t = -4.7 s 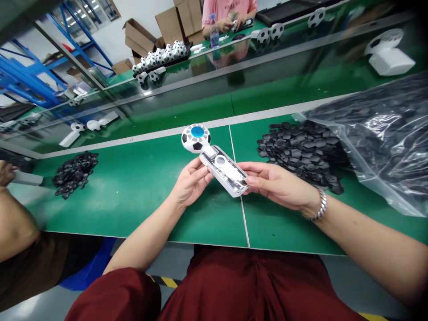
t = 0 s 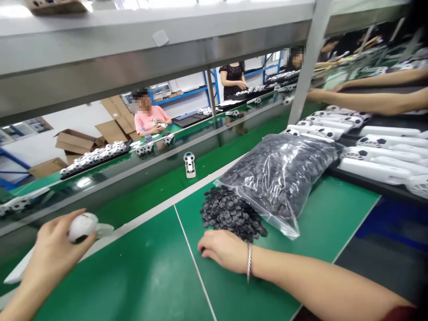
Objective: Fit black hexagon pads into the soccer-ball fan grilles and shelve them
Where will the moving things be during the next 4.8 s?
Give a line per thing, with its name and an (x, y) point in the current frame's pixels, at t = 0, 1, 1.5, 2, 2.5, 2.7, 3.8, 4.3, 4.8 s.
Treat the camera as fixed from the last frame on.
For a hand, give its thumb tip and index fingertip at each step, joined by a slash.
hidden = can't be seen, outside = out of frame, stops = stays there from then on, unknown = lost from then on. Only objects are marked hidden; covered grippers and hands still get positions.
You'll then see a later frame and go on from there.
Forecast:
white soccer-ball handheld fan: (60, 243) (160, 285) (165, 300) (165, 302) (166, 299) (166, 298) (162, 283) (158, 289) (158, 291)
black hexagon pad: (203, 250) (196, 254) (193, 288) (189, 288) (190, 286) (190, 284) (182, 286) hidden hidden
left hand: (100, 234)/(95, 216) (169, 282)/(170, 254) (198, 292)/(184, 252) (194, 291)/(184, 254) (194, 290)/(185, 254) (193, 288)/(185, 255) (175, 290)/(181, 250) (199, 286)/(181, 250) (197, 281)/(182, 251)
right hand: (203, 256)/(200, 253) (197, 254)/(199, 251) (196, 288)/(198, 285) (195, 285)/(195, 271) (194, 285)/(186, 257) (194, 281)/(185, 257) (198, 252)/(193, 244) (196, 273)/(196, 273) (194, 275)/(193, 277)

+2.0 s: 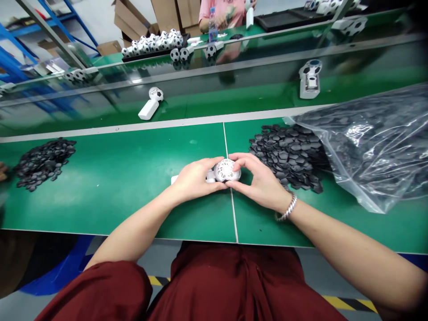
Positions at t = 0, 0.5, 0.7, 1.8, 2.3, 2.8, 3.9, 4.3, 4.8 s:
white soccer-ball handheld fan: (209, 176) (210, 175) (210, 175) (205, 166) (205, 166) (205, 167) (207, 165) (213, 164) (216, 162)
black hexagon pad: (225, 181) (225, 181) (226, 179) (216, 178) hidden hidden hidden hidden hidden
black hexagon pad: hidden hidden hidden hidden (232, 176) (229, 176) (229, 177) (224, 183) (222, 184)
left hand: (227, 185)/(225, 159) (227, 185)/(226, 160) (227, 184)/(226, 161) (209, 178)/(224, 156) (232, 185)/(224, 156) (231, 182)/(224, 157) (231, 183)/(228, 160) (227, 190)/(233, 163) (232, 192)/(232, 161)
right hand: (230, 182)/(235, 174) (230, 182)/(229, 161) (231, 180)/(229, 161) (244, 163)/(239, 156) (236, 175)/(234, 176) (233, 176)/(232, 177) (231, 172)/(228, 162) (257, 149)/(255, 152) (252, 157)/(250, 156)

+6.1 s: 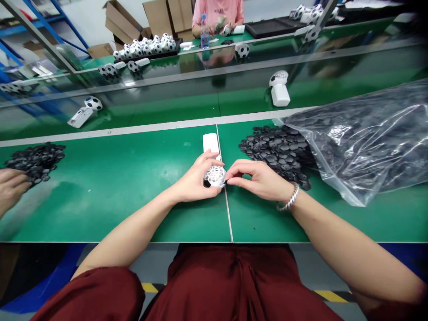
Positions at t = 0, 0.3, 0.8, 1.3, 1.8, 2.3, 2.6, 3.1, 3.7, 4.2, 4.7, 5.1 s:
white soccer-ball handheld fan: (213, 163) (213, 163) (213, 163) (214, 163) (214, 163) (214, 162) (214, 162) (212, 162) (209, 163) (207, 162) (209, 164) (218, 173)
black hexagon pad: (225, 182) (222, 183) (220, 182) (221, 182) (217, 183) (213, 184) (210, 184) (207, 183) hidden hidden hidden hidden
left hand: (218, 190)/(224, 168) (222, 189)/(224, 168) (221, 187)/(224, 168) (225, 190)/(224, 168) (222, 191)/(222, 170) (220, 191)/(220, 169) (217, 189)/(216, 168) (213, 188)/(216, 168) (209, 188)/(206, 167) (204, 188)/(204, 167) (203, 187)/(205, 168) (207, 197)/(217, 176)
right hand: (228, 181)/(226, 182) (224, 183)/(225, 183) (222, 183)/(226, 169) (233, 165)/(237, 162) (252, 160)/(253, 155) (256, 160)/(256, 157) (257, 160)/(257, 157) (257, 159)/(258, 158) (258, 159)/(257, 157) (256, 158)/(256, 157) (243, 159)/(234, 156) (237, 164)/(234, 163)

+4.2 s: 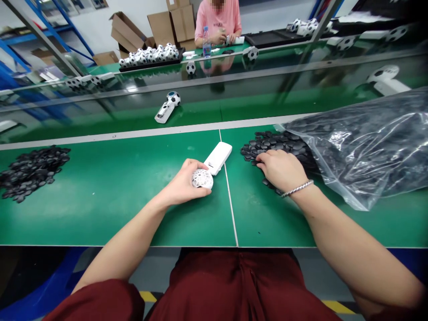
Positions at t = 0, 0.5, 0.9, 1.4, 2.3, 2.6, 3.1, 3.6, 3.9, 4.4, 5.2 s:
white soccer-ball handheld fan: (211, 166) (213, 167) (222, 177) (225, 177) (225, 175) (226, 174) (226, 177) (226, 176) (220, 174) stops
left hand: (209, 191)/(208, 171) (208, 191)/(210, 172) (212, 201)/(222, 179) (213, 200)/(223, 181) (217, 197)/(222, 181) (218, 197)/(221, 182) (217, 196)/(218, 178) (217, 194)/(217, 175) (209, 176)/(207, 167) (208, 170)/(208, 168) (210, 173)/(209, 168)
right hand: (259, 162)/(259, 161) (247, 163)/(238, 160) (242, 168)/(238, 167) (225, 193)/(222, 193) (219, 192)/(223, 192) (219, 192)/(223, 189) (217, 193)/(218, 175) (215, 189)/(219, 174) (223, 189)/(219, 169) (221, 181)/(220, 171) (221, 181)/(220, 171)

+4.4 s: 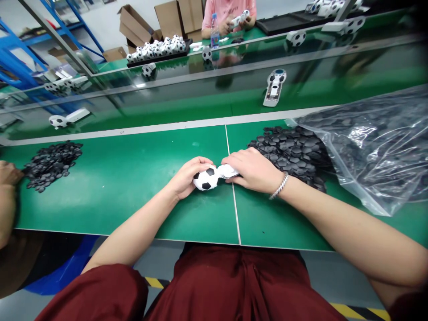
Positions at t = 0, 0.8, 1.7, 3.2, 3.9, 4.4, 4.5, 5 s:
white soccer-ball handheld fan: (224, 173) (224, 172) (224, 171) (217, 164) (211, 154) (214, 164) stops
left hand: (212, 167)/(212, 164) (214, 170)/(213, 165) (212, 168)/(212, 164) (192, 151)/(194, 156) (184, 147)/(196, 152) (192, 149)/(198, 152) stops
right hand: (225, 178)/(224, 168) (225, 179)/(225, 168) (226, 176)/(224, 166) (242, 167)/(224, 153) (232, 156)/(222, 145) (227, 182)/(227, 165) (226, 185)/(226, 167) (223, 187)/(223, 166)

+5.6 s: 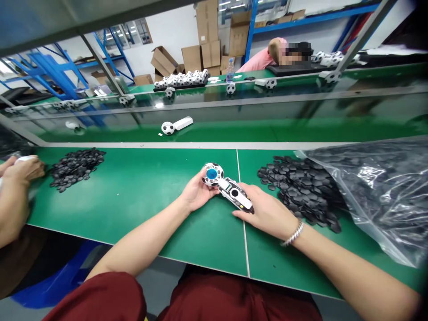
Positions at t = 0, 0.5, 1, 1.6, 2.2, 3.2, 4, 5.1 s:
white soccer-ball handheld fan: (227, 188) (227, 189) (227, 189) (225, 188) (225, 189) (225, 188) (225, 188) (231, 125)
right hand: (236, 210)/(236, 186) (235, 211)/(234, 188) (236, 211)/(232, 191) (236, 210)/(232, 188) (234, 209)/(232, 186) (233, 211)/(232, 187) (232, 211)/(232, 186) (227, 131)/(233, 133)

